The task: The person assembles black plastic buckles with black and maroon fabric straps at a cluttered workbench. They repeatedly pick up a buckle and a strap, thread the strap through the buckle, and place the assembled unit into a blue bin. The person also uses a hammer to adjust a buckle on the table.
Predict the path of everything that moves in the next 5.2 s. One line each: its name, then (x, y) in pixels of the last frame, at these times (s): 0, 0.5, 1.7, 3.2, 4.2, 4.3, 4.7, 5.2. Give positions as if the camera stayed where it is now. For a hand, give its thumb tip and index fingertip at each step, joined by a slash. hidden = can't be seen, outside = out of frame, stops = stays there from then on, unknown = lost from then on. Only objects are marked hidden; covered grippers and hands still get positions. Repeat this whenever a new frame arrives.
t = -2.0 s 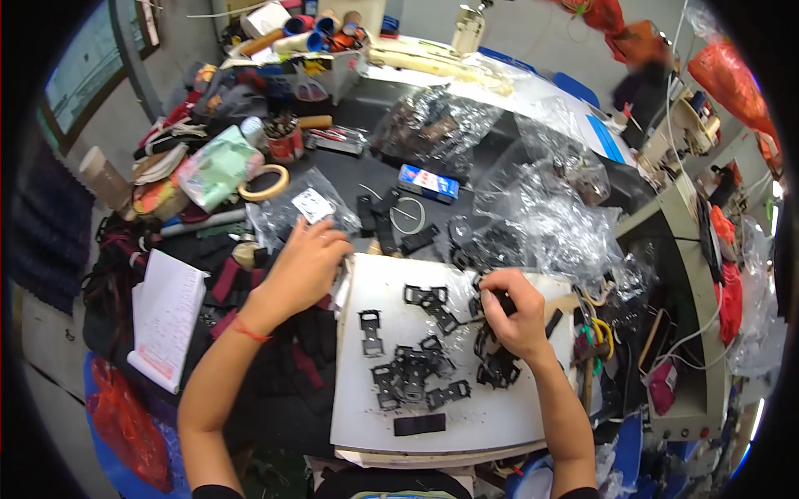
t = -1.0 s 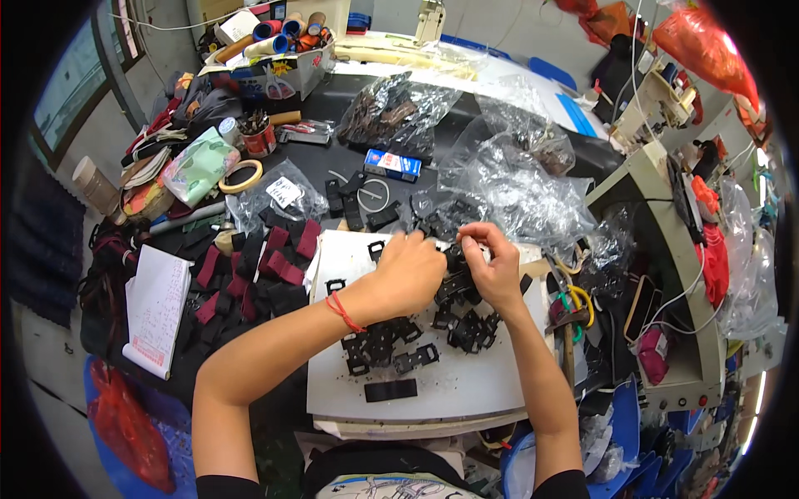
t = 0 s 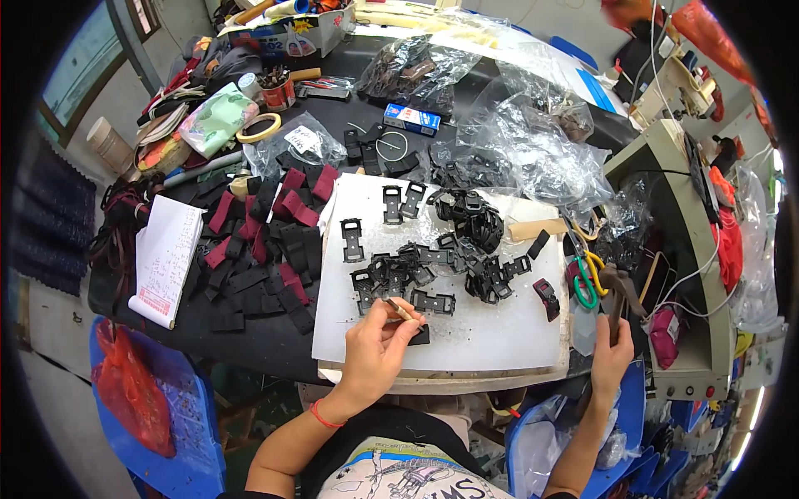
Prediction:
hammer: (615, 314) (502, 313) (450, 349) (454, 337) (585, 343) stops
thin metal hole punch: (399, 309) hidden (346, 304) (394, 320) (337, 284) (332, 280) (311, 266) (311, 266)
black plastic buckle: (363, 291) (363, 291) (363, 291) (363, 291) (363, 291) (352, 281) (361, 335) (381, 351)
left hand: (412, 323)/(412, 313) (425, 335)/(430, 316) (362, 318)/(360, 299) (389, 339)/(387, 325) (357, 274)/(354, 260) (341, 266)/(334, 260) (361, 327)/(363, 340) (379, 337)/(384, 351)
right hand: (600, 322)/(600, 327) (515, 345)/(533, 331) (451, 367)/(480, 360) (470, 357)/(495, 343) (541, 324)/(548, 309) (453, 338)/(456, 322) (384, 333)/(387, 320) (405, 360)/(409, 343)

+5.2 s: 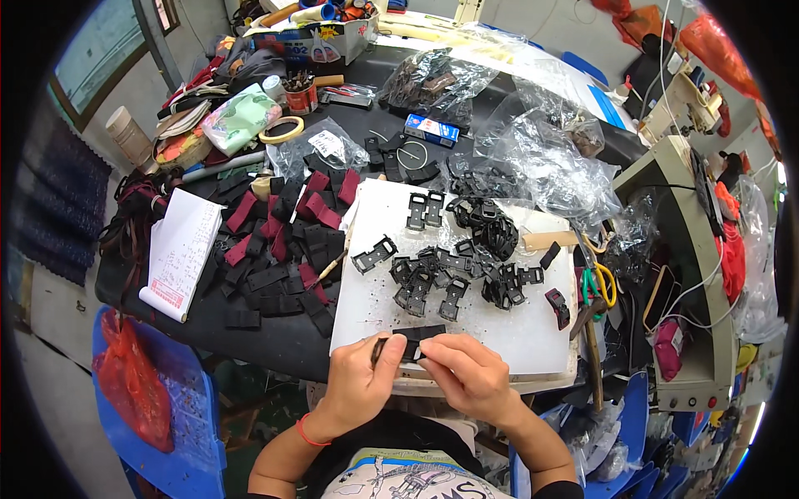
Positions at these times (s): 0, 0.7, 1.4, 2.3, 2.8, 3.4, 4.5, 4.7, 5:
black fabric strap: (418, 333) (418, 333) (430, 335) (430, 318) (420, 316) (429, 334) (441, 351) (440, 352) (435, 348)
black plastic buckle: (399, 351) (417, 383) (504, 344) (461, 359) (443, 372) (436, 343) (439, 362) (436, 363) (433, 358)
left hand: (397, 337)/(401, 352) (405, 379)/(407, 395) (441, 346)/(437, 324) (422, 327)/(424, 306) (413, 321)/(418, 308) (420, 336)/(427, 323) (422, 362)/(435, 338) (430, 372)/(441, 342) (432, 369)/(436, 335)
right hand: (422, 361)/(427, 343) (424, 394)/(431, 378) (510, 357)/(522, 347) (463, 365)/(468, 353) (448, 372)/(452, 361) (437, 345)/(440, 334) (439, 373)/(454, 350) (445, 370)/(451, 352) (441, 362)/(443, 349)

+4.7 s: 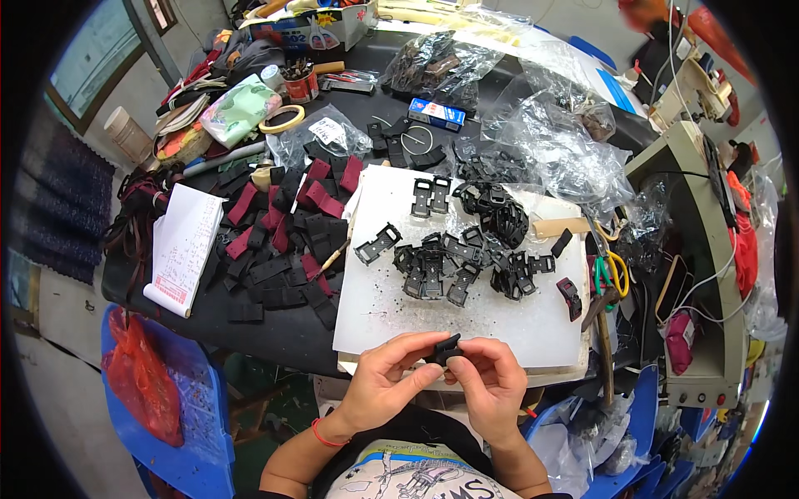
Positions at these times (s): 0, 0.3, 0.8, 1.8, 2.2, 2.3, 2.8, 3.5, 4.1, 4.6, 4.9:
black fabric strap: (446, 346) (440, 341) (435, 333) (428, 334) (440, 345) (432, 342) (437, 338) (439, 351) (423, 351) (559, 301) (562, 304)
right hand: (451, 364)/(458, 346) (447, 355)/(449, 342) (443, 344)/(447, 333) (449, 346)/(449, 325) (448, 338)/(450, 336) (448, 339)/(450, 337) (435, 333)/(446, 313) (426, 345)/(439, 342) (430, 342)/(437, 340) (559, 296)/(568, 287) (557, 260)/(562, 249)

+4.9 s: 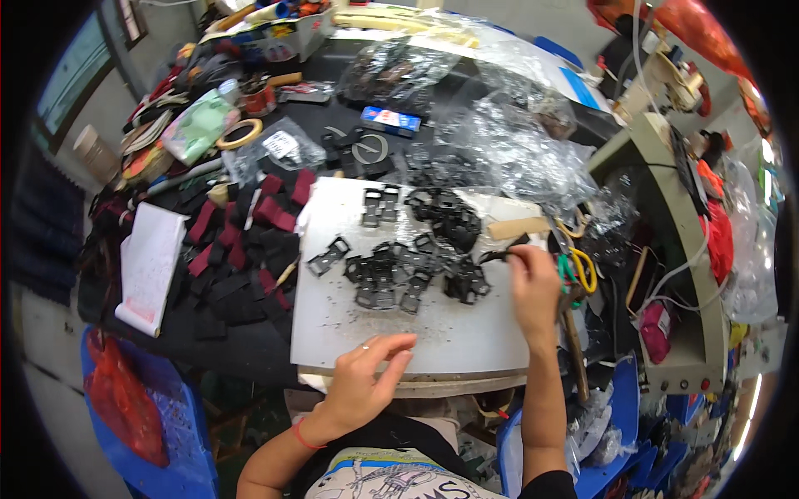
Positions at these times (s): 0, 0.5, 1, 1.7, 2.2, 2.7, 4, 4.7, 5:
black plastic buckle: (496, 256) (377, 358) (371, 321) (360, 378) (387, 323) (376, 350) (373, 364) (373, 351) hidden
black fabric strap: hidden hidden (275, 323) (275, 323) (294, 319) (316, 315) (392, 343) (376, 346) (379, 364)
left hand: (404, 353)/(408, 337) (387, 334)/(390, 353) (379, 331)/(391, 327) (355, 368)/(357, 371) (288, 317)/(267, 300) (319, 319)/(305, 316) (374, 375)/(371, 342) (372, 367)/(360, 320) (355, 352)/(379, 330)
right hand: (511, 261)/(516, 249) (400, 373)/(401, 351) (391, 354)/(392, 341) (386, 386)/(373, 365) (396, 355)/(398, 344) (385, 357)/(385, 343) (395, 359)/(406, 339) (381, 354)/(388, 341) (385, 367)/(386, 354)

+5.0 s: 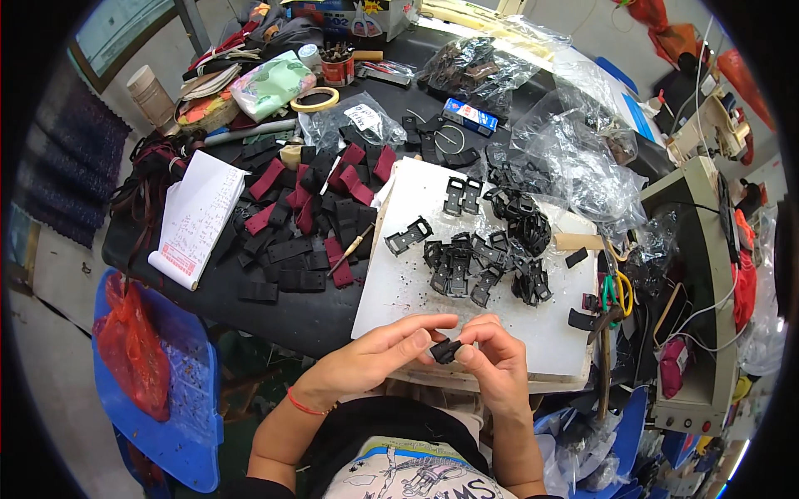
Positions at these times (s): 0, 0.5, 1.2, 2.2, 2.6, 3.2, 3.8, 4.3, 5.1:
black fabric strap: (581, 321) (581, 321) (581, 321) (540, 301) (520, 292) hidden hidden hidden hidden
black fabric strap: (446, 351) (440, 340) (417, 329) (445, 329) (512, 313) hidden hidden hidden hidden
black plastic buckle: hidden hidden hidden hidden hidden (538, 274) (448, 317) (419, 354) (433, 339)
left hand: (429, 335)/(449, 317) (445, 346)/(447, 330) (421, 337)/(419, 318) (427, 330)/(439, 313) (495, 295)/(502, 284) (489, 287)/(486, 269) (454, 312)/(447, 319) (424, 321)/(407, 350) (424, 348)/(429, 342)
right hand: (452, 354)/(454, 341) (464, 342)/(462, 325) (432, 322)/(440, 325) (536, 329)/(558, 307) (534, 299)/(541, 286) (544, 281)/(546, 268) (465, 322)/(469, 309) (435, 368)/(435, 347) (445, 348)/(449, 329)

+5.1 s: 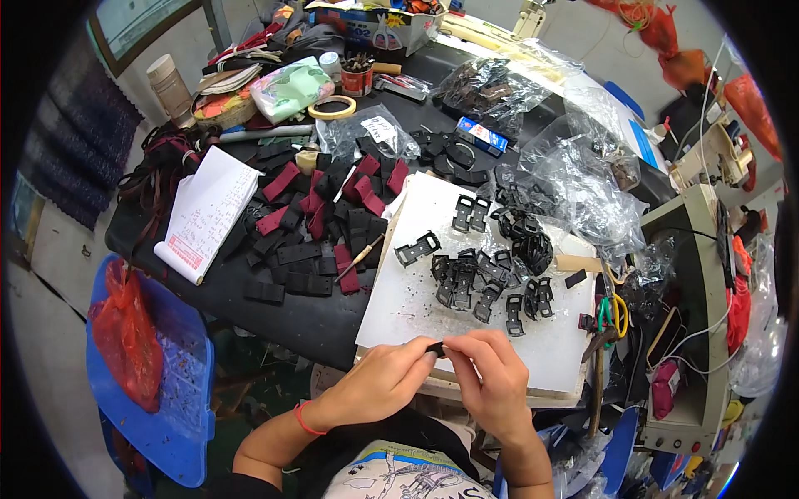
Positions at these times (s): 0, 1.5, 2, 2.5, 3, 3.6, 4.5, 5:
black plastic buckle: (437, 349) (400, 355) (431, 332) (438, 323) (419, 358) hidden hidden hidden
black fabric strap: hidden (345, 297) (418, 324) (421, 324) (437, 343) (431, 347) (430, 337) (443, 352)
left hand: (427, 358)/(432, 353) (328, 286)/(332, 279) (405, 319)/(419, 311) (407, 332)/(410, 309) (419, 370)/(428, 337) (427, 368)/(435, 332) (427, 346)/(440, 330) (443, 363)/(439, 354)
right hand: (448, 359)/(454, 340) (407, 360)/(410, 346) (426, 338)/(430, 326) (437, 336)/(455, 318) (436, 363)/(453, 341) (443, 356)/(449, 343) (452, 350)/(453, 334) (452, 344)/(453, 351)

